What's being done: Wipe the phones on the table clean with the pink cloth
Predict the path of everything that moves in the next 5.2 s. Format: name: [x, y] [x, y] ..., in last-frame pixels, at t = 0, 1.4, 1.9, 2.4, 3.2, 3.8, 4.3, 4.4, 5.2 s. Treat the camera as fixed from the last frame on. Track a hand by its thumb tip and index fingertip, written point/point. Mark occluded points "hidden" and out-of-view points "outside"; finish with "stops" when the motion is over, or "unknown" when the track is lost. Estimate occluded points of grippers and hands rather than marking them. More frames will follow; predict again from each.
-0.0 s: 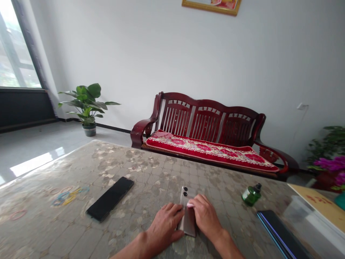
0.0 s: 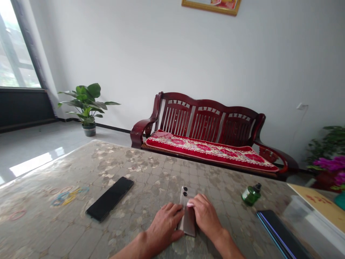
small pink cloth: [190, 204] [190, 199] [188, 198] [185, 197] [183, 202] [182, 201] [184, 203] [185, 199] [187, 205]
right hand: [195, 204]/[189, 208] [194, 199]/[188, 203] [192, 198]/[186, 201] [189, 197]/[184, 200] [187, 201]/[182, 206] [187, 200]/[182, 204] [187, 201]/[183, 205] [189, 199]/[184, 202] [192, 204]/[187, 208]

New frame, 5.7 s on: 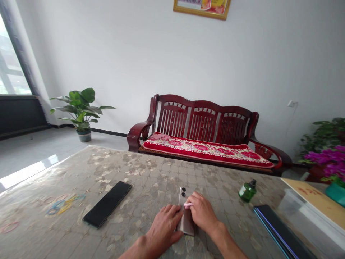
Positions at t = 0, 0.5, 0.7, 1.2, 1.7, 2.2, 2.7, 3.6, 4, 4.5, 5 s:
small pink cloth: [188, 205] [190, 205] [191, 202] [192, 203] [189, 207] [188, 206] [184, 206] [182, 208] [183, 212] [196, 203] [201, 197]
left hand: [181, 233]/[186, 217] [182, 233]/[186, 217] [181, 233]/[186, 218] [181, 233]/[186, 216] [181, 233]/[186, 217] [181, 234]/[187, 216] [180, 234]/[187, 215] [181, 231]/[183, 226] [184, 231]/[182, 230] [176, 204]/[184, 204] [176, 204]/[193, 197]
right hand: [192, 204]/[188, 208] [193, 204]/[189, 208] [195, 202]/[190, 205] [196, 202]/[191, 205] [193, 206]/[189, 210] [192, 206]/[187, 209] [188, 205]/[184, 208] [187, 206]/[182, 210] [188, 209]/[183, 214] [194, 203]/[193, 204] [199, 197]/[197, 195]

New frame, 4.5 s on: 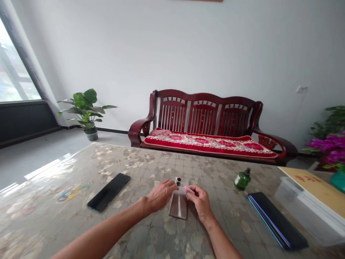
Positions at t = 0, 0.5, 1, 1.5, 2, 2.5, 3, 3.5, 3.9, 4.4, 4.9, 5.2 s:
small pink cloth: [189, 191] [193, 186] [193, 185] [195, 191] [192, 190] [188, 188] [185, 188] [184, 189] [182, 188] [185, 188] [188, 188] [185, 190]
left hand: [171, 192]/[178, 193] [172, 193]/[187, 186] [169, 202]/[169, 190] [169, 207]/[173, 189] [169, 207]/[172, 189] [170, 208]/[172, 189] [170, 208]/[173, 190] [170, 204]/[174, 190] [170, 203]/[174, 187] stops
right hand: [186, 190]/[186, 192] [191, 185]/[190, 184] [192, 185]/[191, 184] [199, 193]/[194, 193] [195, 192]/[191, 193] [192, 190]/[187, 191] [189, 190]/[184, 191] [189, 191]/[182, 191] [186, 190]/[181, 190] [189, 190]/[183, 189] [192, 190]/[186, 189] [190, 192]/[183, 191]

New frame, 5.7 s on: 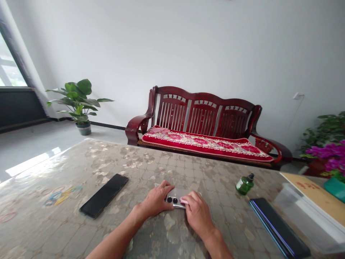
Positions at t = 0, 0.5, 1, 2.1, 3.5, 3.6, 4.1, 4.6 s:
silver smartphone: [181, 199] [182, 199] [182, 198] [181, 198] [184, 195] [184, 195] [183, 192] [181, 191]
small pink cloth: [184, 201] [197, 199] [190, 201] [188, 200] [203, 186] [205, 186] [201, 186] [180, 188]
left hand: [170, 207]/[174, 189] [171, 207]/[174, 189] [171, 207]/[175, 190] [171, 207]/[175, 190] [169, 207]/[168, 189] [170, 206]/[169, 190] [168, 192]/[170, 184] [169, 193]/[169, 193]
right hand: [189, 201]/[181, 201] [201, 201]/[195, 200] [195, 205]/[189, 203] [193, 202]/[186, 199] [201, 185]/[200, 182] [203, 185]/[202, 182] [200, 186]/[198, 184] [185, 190]/[179, 189]

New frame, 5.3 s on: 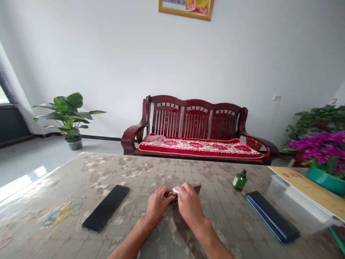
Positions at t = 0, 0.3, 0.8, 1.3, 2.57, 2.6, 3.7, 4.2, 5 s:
silver smartphone: [182, 194] [182, 194] [181, 194] [180, 194] [191, 191] [192, 191] [178, 189] [180, 188] [180, 190]
small pink cloth: [176, 191] [196, 185] [196, 186] [188, 187] [201, 185] [201, 185] [184, 180] [193, 182] [190, 186]
left hand: [172, 195]/[171, 197] [172, 197]/[172, 199] [171, 197]/[171, 198] [171, 196]/[170, 198] [185, 192]/[185, 193] [187, 191]/[186, 192] [178, 184]/[176, 189] [176, 187]/[174, 190] [179, 188]/[179, 194]
right hand: [181, 192]/[175, 194] [200, 185]/[194, 187] [199, 186]/[194, 189] [193, 188]/[187, 190] [204, 186]/[198, 187] [204, 187]/[198, 187] [189, 181]/[182, 179] [200, 184]/[190, 182] [198, 188]/[188, 188]

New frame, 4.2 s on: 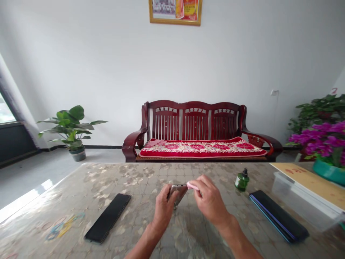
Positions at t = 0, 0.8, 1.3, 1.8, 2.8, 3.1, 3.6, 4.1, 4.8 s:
silver smartphone: [180, 193] [180, 195] [180, 196] [181, 195] [181, 193] [184, 194] [181, 195] [175, 195] [178, 203]
small pink cloth: [192, 186] [189, 190] [191, 189] [188, 190] [193, 185] [198, 186] [193, 190] [184, 191] [184, 197]
left hand: [175, 191]/[174, 195] [179, 193]/[178, 198] [181, 194]/[179, 200] [181, 193]/[180, 198] [179, 193]/[177, 197] [181, 190]/[180, 194] [178, 193]/[176, 194] [168, 197]/[169, 199] [173, 207]/[174, 207]
right hand: [198, 187]/[188, 185] [197, 191]/[186, 192] [198, 192]/[188, 193] [196, 191]/[186, 191] [195, 187]/[189, 183] [198, 186]/[193, 184] [190, 190]/[188, 187] [184, 193]/[178, 189] [189, 198]/[182, 197]

